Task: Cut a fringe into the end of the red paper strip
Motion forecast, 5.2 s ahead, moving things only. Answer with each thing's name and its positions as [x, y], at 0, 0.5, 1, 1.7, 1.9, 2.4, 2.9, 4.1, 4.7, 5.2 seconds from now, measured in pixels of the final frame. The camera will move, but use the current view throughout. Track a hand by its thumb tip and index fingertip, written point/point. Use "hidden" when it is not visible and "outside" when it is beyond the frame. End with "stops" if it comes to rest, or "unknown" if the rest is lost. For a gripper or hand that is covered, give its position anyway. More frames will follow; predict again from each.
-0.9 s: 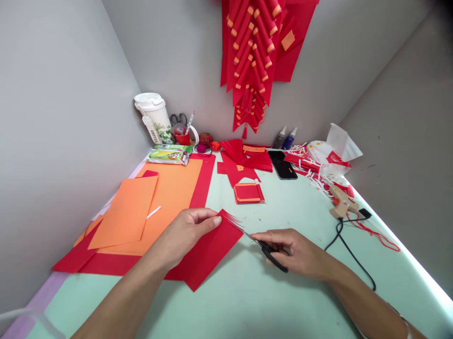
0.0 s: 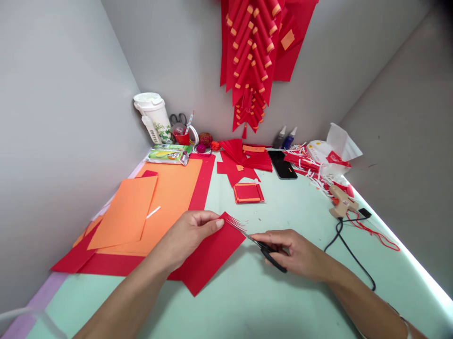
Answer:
red paper strip with fringed end: [211, 252] [212, 252] [214, 255] [214, 256] [214, 256] [208, 246] [201, 237] [203, 239] stops
left hand: [226, 220]/[226, 230] [224, 220]/[225, 230] [226, 221]/[227, 234] [227, 222]/[228, 231] [228, 222]/[229, 231] [220, 217]/[220, 226] [210, 211]/[211, 215] [213, 213]/[218, 210] [214, 210]/[218, 211] [212, 214]/[217, 214]

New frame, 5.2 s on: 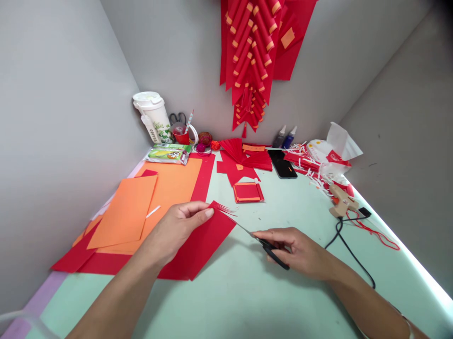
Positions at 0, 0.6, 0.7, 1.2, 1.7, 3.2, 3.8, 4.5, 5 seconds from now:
red paper strip with fringed end: [202, 239] [206, 242] [206, 243] [206, 242] [208, 248] [212, 250] [213, 253] stops
left hand: [212, 214]/[216, 213] [219, 213]/[219, 223] [219, 213]/[219, 224] [220, 213]/[219, 224] [223, 217]/[224, 225] [222, 217]/[224, 226] [226, 219]/[228, 232] stops

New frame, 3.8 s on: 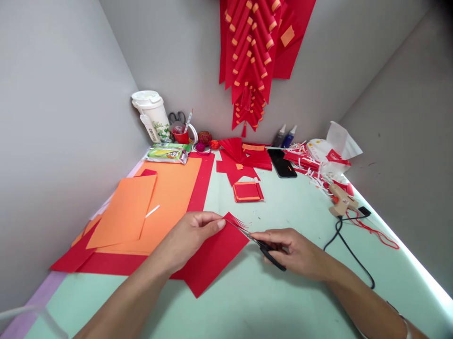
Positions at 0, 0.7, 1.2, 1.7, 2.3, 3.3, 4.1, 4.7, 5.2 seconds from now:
red paper strip with fringed end: [213, 253] [213, 254] [212, 256] [199, 237] [201, 237] [202, 238] [203, 238] [206, 242] [207, 241]
left hand: [226, 219]/[228, 232] [225, 221]/[227, 231] [226, 222]/[228, 231] [209, 205]/[211, 212] [211, 207]/[212, 214] [212, 207]/[214, 214] [212, 209]/[215, 213] [218, 212]/[220, 220] [217, 211]/[219, 222]

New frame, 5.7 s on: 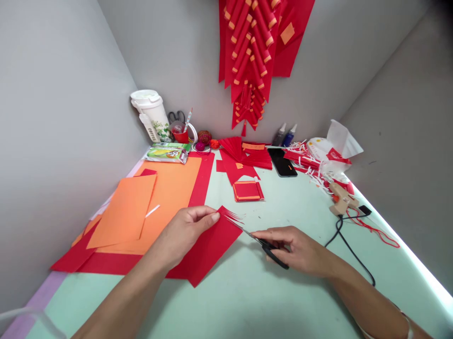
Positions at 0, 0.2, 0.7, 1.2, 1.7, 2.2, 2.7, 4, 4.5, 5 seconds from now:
red paper strip with fringed end: [209, 245] [209, 244] [210, 247] [211, 247] [214, 251] [214, 251] [214, 252] [203, 239] [200, 235] [201, 235]
left hand: [220, 213]/[222, 225] [220, 214]/[222, 224] [223, 215]/[225, 224] [223, 216]/[226, 225] [224, 216]/[226, 228] [224, 217]/[226, 229] [224, 219]/[226, 228] [215, 208]/[214, 217] [212, 205]/[211, 211] [212, 206]/[212, 211]

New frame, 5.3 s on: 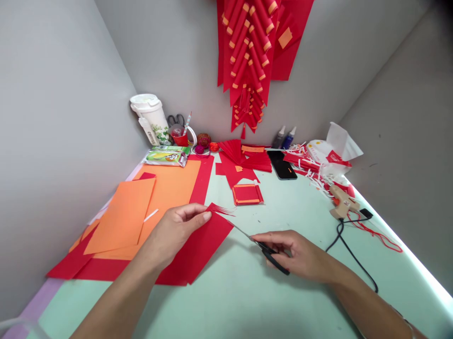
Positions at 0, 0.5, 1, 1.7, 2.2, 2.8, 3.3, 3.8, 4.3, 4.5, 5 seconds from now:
red paper strip with fringed end: [201, 241] [201, 242] [201, 242] [201, 243] [201, 243] [205, 247] [205, 247] [208, 252] [208, 251] [209, 252] [211, 255]
left hand: [211, 212]/[212, 216] [212, 212]/[213, 217] [213, 212]/[214, 218] [212, 213]/[213, 218] [211, 214]/[212, 218] [219, 216]/[218, 226] [218, 215]/[217, 225] [220, 219]/[218, 229] [219, 221]/[217, 231] [220, 221]/[219, 231] [223, 223]/[222, 233]

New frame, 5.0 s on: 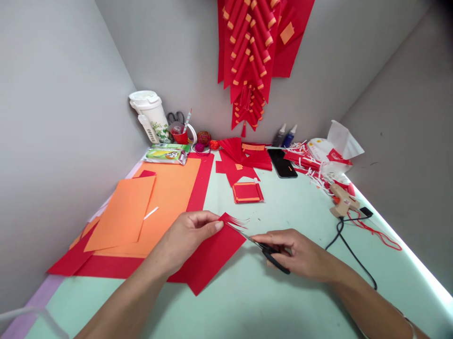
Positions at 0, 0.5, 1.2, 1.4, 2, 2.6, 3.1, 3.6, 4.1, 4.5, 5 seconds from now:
red paper strip with fringed end: [212, 252] [213, 253] [214, 256] [214, 257] [215, 259] [214, 259] [209, 256] [195, 238] [196, 246] [196, 242] [197, 237]
left hand: [224, 221]/[223, 231] [225, 221]/[224, 231] [227, 223]/[226, 233] [226, 223]/[226, 233] [227, 224]/[228, 234] [227, 225]/[228, 233] [223, 221]/[220, 231] [206, 206]/[204, 206] [210, 212]/[211, 213] [206, 205]/[211, 211] [209, 204]/[207, 206]
right hand: [269, 258]/[248, 239] [271, 258]/[248, 240] [270, 258]/[248, 241] [269, 258]/[247, 240] [269, 259]/[247, 241] [270, 258]/[248, 241] [268, 262]/[249, 248] [270, 260]/[251, 252] [271, 261]/[253, 246] [267, 257]/[249, 241] [268, 257]/[250, 246]

